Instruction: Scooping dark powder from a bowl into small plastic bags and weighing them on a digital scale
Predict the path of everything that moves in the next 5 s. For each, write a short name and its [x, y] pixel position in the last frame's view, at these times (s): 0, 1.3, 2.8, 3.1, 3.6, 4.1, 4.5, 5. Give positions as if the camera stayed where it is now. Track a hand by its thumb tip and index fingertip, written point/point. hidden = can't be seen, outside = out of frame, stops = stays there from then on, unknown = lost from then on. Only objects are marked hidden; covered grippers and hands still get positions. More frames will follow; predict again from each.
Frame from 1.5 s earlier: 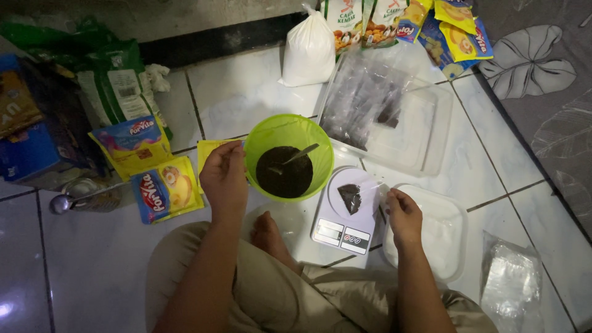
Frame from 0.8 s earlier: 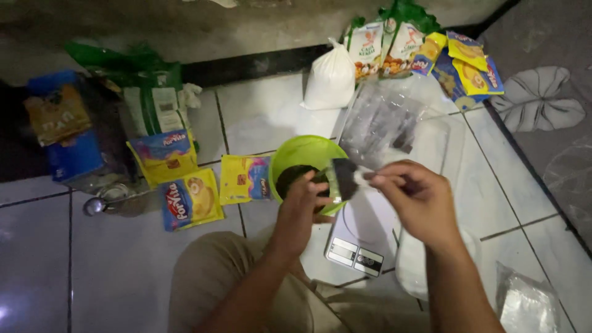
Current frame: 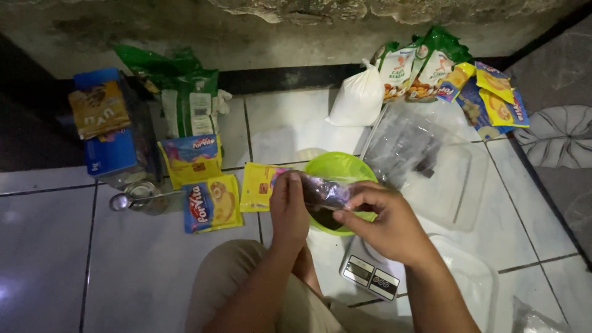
small clear plastic bag of dark powder: [319, 191] [297, 188] [285, 189] [285, 187] [285, 188] stops
metal spoon: hidden [335, 197] [349, 163] [338, 195] [323, 209] [372, 182] [339, 169] [328, 199]
left hand: [291, 175]/[300, 173] [273, 172]/[285, 180] [266, 177]/[280, 183] [261, 174]/[274, 177] [260, 174]/[274, 183] [267, 175]/[282, 184] [269, 170]/[283, 179] [268, 173]/[287, 178]
right hand: [338, 215]/[344, 208] [356, 199]/[358, 199] [371, 173]/[379, 178] [353, 189]/[356, 196] [327, 210]/[335, 208] [377, 188]/[380, 180] [356, 174]/[364, 179] [338, 197]/[331, 169]

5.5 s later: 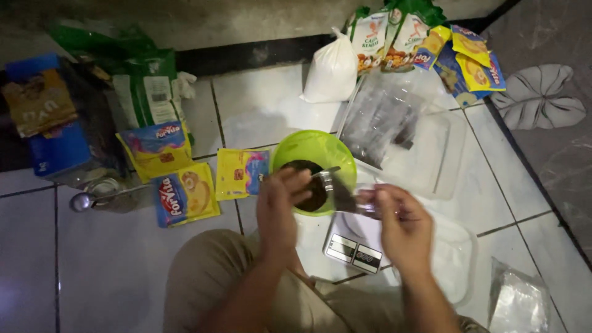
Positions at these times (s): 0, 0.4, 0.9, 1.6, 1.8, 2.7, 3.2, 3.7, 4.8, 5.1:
small clear plastic bag of dark powder: [348, 197] [375, 217] [373, 209] [373, 209] [373, 209] [373, 209] [373, 210] [424, 171] hidden hidden
left hand: [269, 181]/[289, 172] [241, 160]/[260, 161] [241, 158]/[260, 160] [237, 158]/[257, 159] [236, 158]/[256, 159] [236, 157]/[256, 159] [239, 159]/[258, 161] [243, 159]/[259, 160] [237, 155]/[259, 159] [239, 156]/[257, 158]
right hand: [377, 193]/[370, 188] [398, 209]/[391, 208] [425, 216]/[420, 215] [429, 220]/[421, 218] [429, 219]/[421, 218] [420, 217]/[414, 217] [395, 218]/[401, 211] [436, 164]/[436, 160] [442, 143]/[445, 136] [473, 215]/[476, 211]

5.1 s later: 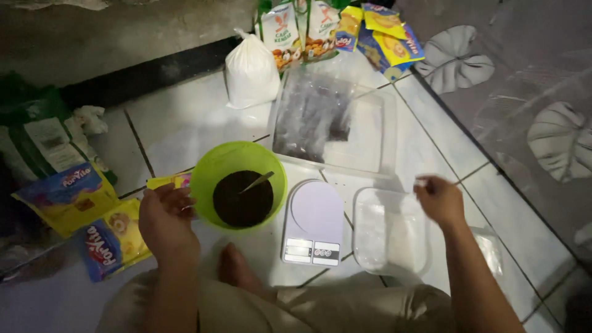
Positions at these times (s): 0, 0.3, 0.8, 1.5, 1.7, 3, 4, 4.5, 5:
small clear plastic bag: hidden hidden [413, 243] [258, 211] [254, 222] [252, 249] [232, 222] [209, 203] [198, 198]
left hand: [149, 191]/[173, 188] [149, 200]/[173, 194] [145, 210]/[169, 207] [252, 233]/[239, 225] [245, 244]/[242, 211] [261, 247]/[255, 216] [229, 225]/[226, 223] [192, 210]/[189, 206] [184, 202]/[181, 196]
right hand: [415, 187]/[418, 181] [406, 245]/[420, 236] [427, 236]/[425, 230] [285, 228]/[284, 202] [277, 233]/[273, 211] [246, 264]/[250, 266] [259, 217]/[255, 226] [248, 186]/[247, 183] [252, 171]/[258, 172]

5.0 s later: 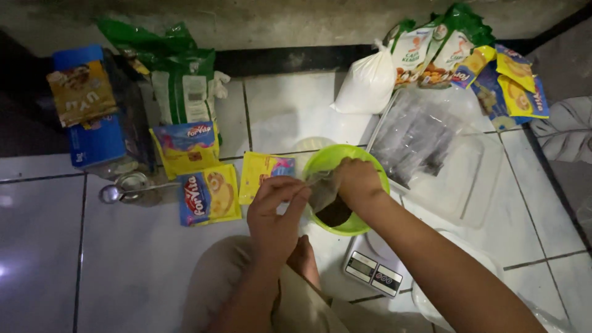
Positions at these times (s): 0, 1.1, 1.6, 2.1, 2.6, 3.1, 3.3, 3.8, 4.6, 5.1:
metal spoon: hidden [348, 191] [380, 183] [350, 186] [378, 160] [334, 191] [324, 198] [349, 193] [366, 179] [342, 172]
small clear plastic bag: [320, 191] [323, 194] [330, 195] [337, 193] [321, 192] [311, 189] [313, 188] [320, 189] [331, 194] [327, 192]
left hand: [307, 190]/[306, 184] [311, 191]/[308, 187] [322, 190]/[320, 185] [331, 188]/[330, 184] [307, 182]/[306, 177] [298, 179]/[295, 174] [302, 181]/[299, 176] [308, 185]/[307, 180] [322, 188]/[322, 183] [315, 182]/[313, 180]
right hand: [341, 176]/[345, 179] [360, 196]/[354, 193] [398, 186]/[393, 184] [369, 185]/[369, 185] [399, 170]/[398, 180] [328, 195]/[334, 192] [325, 195]/[330, 193] [362, 193]/[357, 191] [378, 179]/[383, 181] [365, 176]/[366, 183]

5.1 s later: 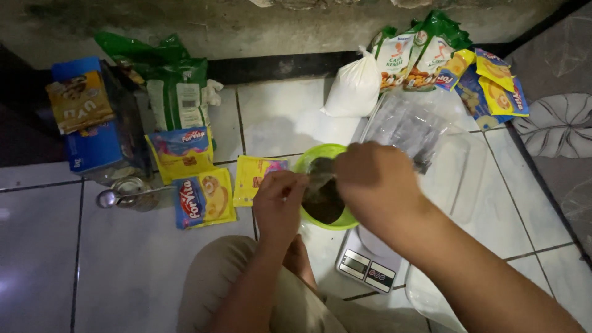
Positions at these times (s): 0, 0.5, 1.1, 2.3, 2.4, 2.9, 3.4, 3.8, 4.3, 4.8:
metal spoon: [328, 167] hidden hidden hidden hidden [330, 190] stops
small clear plastic bag: [316, 188] [316, 190] [331, 192] [352, 195] [350, 197] [353, 218] [362, 235] [372, 247] [380, 248] [398, 237]
left hand: [305, 179]/[303, 176] [305, 181]/[302, 177] [313, 181]/[304, 162] [339, 194]/[340, 193] [340, 195]/[338, 195] [347, 209]/[348, 210] [360, 217]/[358, 205] [370, 231]/[372, 220] [376, 239]/[377, 227] [312, 187]/[314, 184]
right hand: [350, 170]/[352, 177] [337, 182]/[330, 174] [354, 176]/[339, 166] [354, 201]/[362, 189] [354, 200]/[357, 195] [379, 233]/[379, 179] [389, 218]/[397, 187] [388, 234]/[401, 206] [404, 236]/[400, 232] [411, 222]/[409, 220]

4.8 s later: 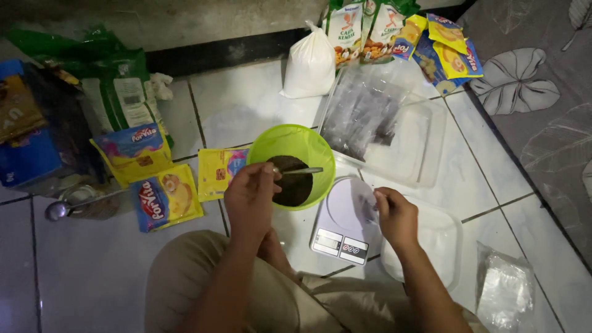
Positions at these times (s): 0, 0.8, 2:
small clear plastic bag: [368, 208] [354, 208] [354, 208]
left hand: [268, 168]/[271, 165] [254, 164]/[263, 163] [253, 163]/[262, 165]
right hand: [377, 192]/[377, 191] [397, 198]/[389, 199] [393, 199]/[381, 205]

